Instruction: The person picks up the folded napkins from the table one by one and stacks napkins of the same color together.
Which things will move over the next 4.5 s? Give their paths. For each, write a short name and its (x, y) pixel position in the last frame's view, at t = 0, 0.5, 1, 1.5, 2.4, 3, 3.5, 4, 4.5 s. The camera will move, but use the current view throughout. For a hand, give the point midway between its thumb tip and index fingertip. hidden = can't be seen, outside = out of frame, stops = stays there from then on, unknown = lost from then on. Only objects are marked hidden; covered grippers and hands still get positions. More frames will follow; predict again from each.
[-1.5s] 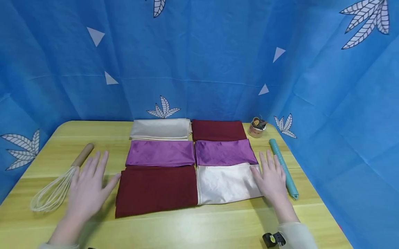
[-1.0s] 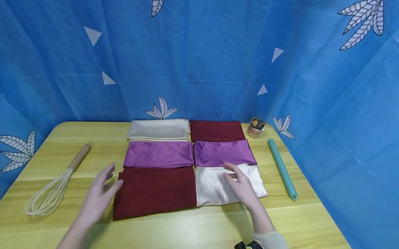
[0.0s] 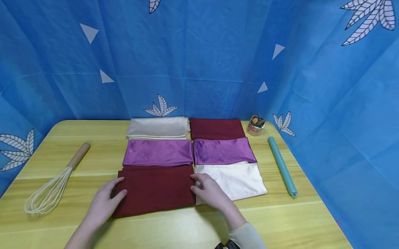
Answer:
dark red folded napkin: (155, 190) (155, 190) (154, 191) (152, 193) (149, 182) (176, 157) (201, 141) (210, 131) (216, 127)
left hand: (128, 182) (132, 183) (135, 185) (135, 186) (134, 176) (159, 153) (181, 139) (191, 128) (198, 122)
right hand: (193, 181) (189, 181) (185, 183) (180, 185) (177, 179) (204, 155) (224, 141) (232, 129) (239, 125)

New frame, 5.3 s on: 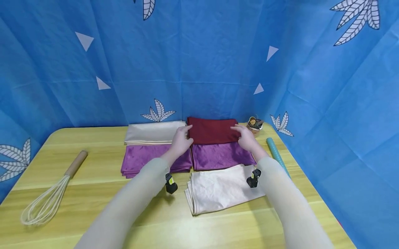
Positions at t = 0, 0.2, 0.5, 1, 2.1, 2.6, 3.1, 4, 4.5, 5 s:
cream satin folded napkin: (223, 190) (223, 190) (223, 190) (223, 190) (223, 189) (220, 192) (213, 193) (185, 167) (165, 147) (157, 135)
left hand: (193, 131) (191, 143) (190, 160) (186, 184) (190, 195) (195, 198) (197, 199) (164, 168) (145, 148) (137, 137)
right hand: (238, 132) (236, 140) (238, 150) (244, 168) (246, 178) (238, 183) (230, 188) (206, 163) (192, 142) (182, 130)

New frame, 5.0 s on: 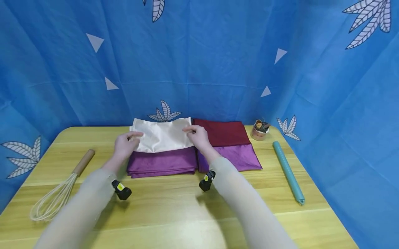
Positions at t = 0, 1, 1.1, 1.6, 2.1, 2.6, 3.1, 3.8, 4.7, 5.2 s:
left hand: (143, 137) (139, 129) (138, 129) (153, 134) (180, 143) (195, 152) (201, 157) (205, 159) (214, 164) (215, 161)
right hand: (188, 132) (187, 128) (187, 129) (191, 134) (203, 140) (221, 144) (243, 148) (250, 155) (245, 158) (243, 155)

